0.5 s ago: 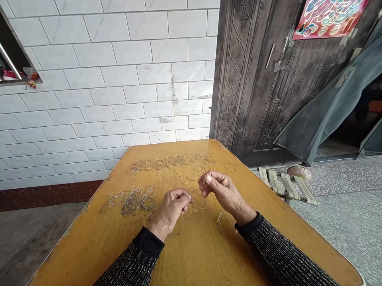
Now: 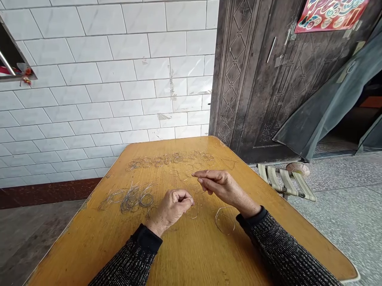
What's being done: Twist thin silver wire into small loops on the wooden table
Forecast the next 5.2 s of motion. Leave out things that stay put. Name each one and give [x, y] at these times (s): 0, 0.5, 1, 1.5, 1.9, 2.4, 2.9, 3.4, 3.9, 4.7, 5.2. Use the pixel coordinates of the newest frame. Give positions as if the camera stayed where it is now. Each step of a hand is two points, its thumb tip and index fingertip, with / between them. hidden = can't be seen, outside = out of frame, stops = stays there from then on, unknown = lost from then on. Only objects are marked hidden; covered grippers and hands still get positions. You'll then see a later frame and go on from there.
thin silver wire piece: [195, 199] [196, 207] [195, 213] [194, 185] [191, 181] [187, 185] [189, 187] [189, 187] [192, 190] [191, 190] [191, 199]
left hand: [192, 201]/[193, 209] [194, 213]/[195, 222] [195, 218]/[194, 225] [186, 191]/[187, 189] [187, 186]/[185, 185] [186, 185]/[183, 186] [188, 189]/[187, 190] [187, 189]/[185, 191] [190, 194]/[186, 194] [186, 192]/[184, 192] [193, 205]/[192, 205]
right hand: [200, 180]/[192, 178] [206, 190]/[193, 195] [200, 196]/[193, 206] [207, 177]/[198, 175] [203, 181]/[196, 180] [199, 185]/[191, 184] [200, 186]/[190, 186] [198, 186]/[190, 185] [194, 181]/[193, 184] [194, 181]/[196, 187] [190, 188]/[193, 196]

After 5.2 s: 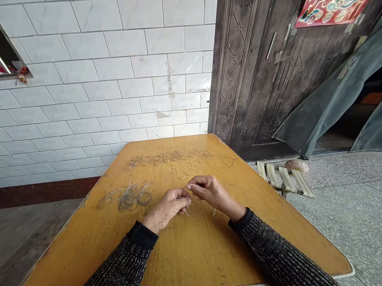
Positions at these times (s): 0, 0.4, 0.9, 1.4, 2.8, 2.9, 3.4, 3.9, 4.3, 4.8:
thin silver wire piece: [188, 197] [189, 190] [191, 189] [190, 187] [192, 190] [191, 189] [193, 194] [191, 193] [192, 193] [191, 201]
left hand: [190, 203]/[190, 203] [192, 195]/[190, 196] [195, 195]/[190, 196] [191, 192]/[190, 197] [192, 197]/[189, 202] [190, 195]/[188, 201] [195, 198]/[192, 204] [195, 198]/[192, 201] [192, 195]/[190, 204] [195, 206]/[191, 209]
right hand: [188, 186]/[190, 194] [190, 180]/[192, 189] [192, 180]/[191, 188] [193, 180]/[188, 180] [193, 175]/[194, 186] [193, 176]/[193, 186] [191, 180]/[196, 190] [190, 180]/[196, 188] [191, 181]/[194, 190] [188, 186]/[191, 194]

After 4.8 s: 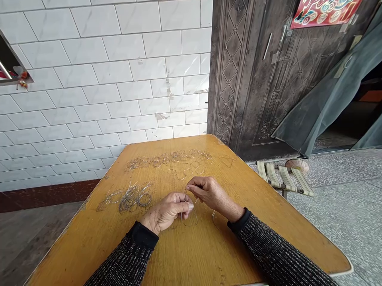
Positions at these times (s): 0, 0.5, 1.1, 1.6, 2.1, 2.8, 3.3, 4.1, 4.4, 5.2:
thin silver wire piece: [190, 202] [184, 182] [176, 189] [173, 190] [174, 190] [177, 188] [181, 185] [188, 184] [192, 194] [190, 193]
left hand: [194, 207]/[190, 210] [180, 186]/[178, 193] [175, 182]/[172, 190] [172, 180]/[171, 189] [172, 180]/[169, 187] [176, 183]/[173, 188] [180, 186]/[177, 179] [186, 192]/[188, 189] [194, 202]/[196, 201] [190, 199]/[189, 189]
right hand: [187, 187]/[191, 195] [195, 171]/[189, 184] [180, 191]/[179, 203] [175, 198]/[169, 203] [182, 188]/[176, 195] [181, 190]/[185, 198] [186, 183]/[187, 193] [190, 176]/[191, 182] [188, 183]/[190, 185] [191, 184]/[194, 189]

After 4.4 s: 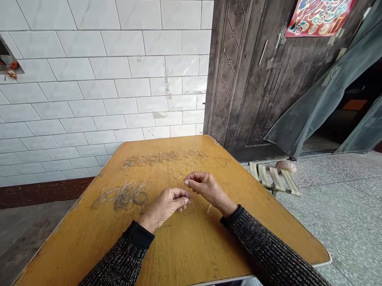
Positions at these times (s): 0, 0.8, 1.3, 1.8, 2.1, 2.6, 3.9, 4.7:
thin silver wire piece: [188, 192] [186, 192] [185, 186] [176, 185] [181, 186] [208, 173] hidden hidden
thin silver wire piece: [210, 211] [210, 211] [210, 211] [210, 211] [210, 211] [210, 211] [210, 211] [178, 170]
left hand: [191, 200]/[192, 200] [186, 197]/[186, 187] [183, 194]/[183, 185] [174, 184]/[172, 180] [177, 184]/[176, 181] [178, 187]/[178, 183] [180, 189]/[181, 187] [175, 182]/[175, 186]
right hand: [185, 181]/[187, 184] [188, 183]/[190, 188] [188, 176]/[186, 178] [179, 190]/[185, 196] [182, 186]/[186, 192] [209, 168]/[212, 172] [222, 206]/[220, 204] [193, 170]/[193, 173]

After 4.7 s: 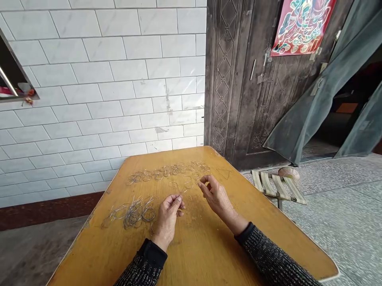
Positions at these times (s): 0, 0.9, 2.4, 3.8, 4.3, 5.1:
thin silver wire piece: [189, 189] [188, 199] [198, 194] [196, 197] [190, 191] [194, 191]
left hand: [183, 198]/[183, 201] [182, 197]/[183, 199] [169, 190]/[167, 190] [182, 196]/[182, 189] [187, 206]/[191, 204] [188, 201]/[189, 198]
right hand: [200, 184]/[200, 187] [196, 193]/[192, 198] [212, 180]/[215, 181] [208, 183]/[210, 185] [201, 195]/[201, 199] [195, 199]/[191, 201]

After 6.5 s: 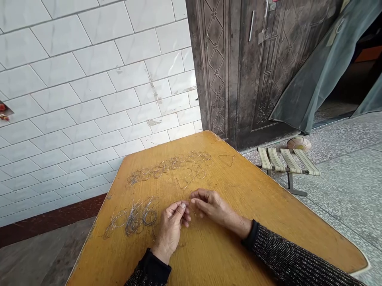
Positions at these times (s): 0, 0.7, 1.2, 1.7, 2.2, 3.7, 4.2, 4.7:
thin silver wire piece: [190, 203] [194, 208] [196, 209] [197, 215] [193, 224] [185, 208] [187, 204] [189, 209]
left hand: [186, 204]/[190, 207] [192, 212]/[196, 220] [194, 215]/[198, 223] [195, 219]/[198, 227] [195, 224]/[195, 235] [181, 201]/[182, 205] [180, 202]/[182, 205] [182, 203]/[184, 207]
right hand: [191, 201]/[190, 201] [198, 198]/[198, 202] [199, 194]/[193, 189] [203, 199]/[189, 199] [201, 214]/[197, 221] [189, 212]/[185, 217] [193, 202]/[191, 204] [195, 201]/[194, 203]

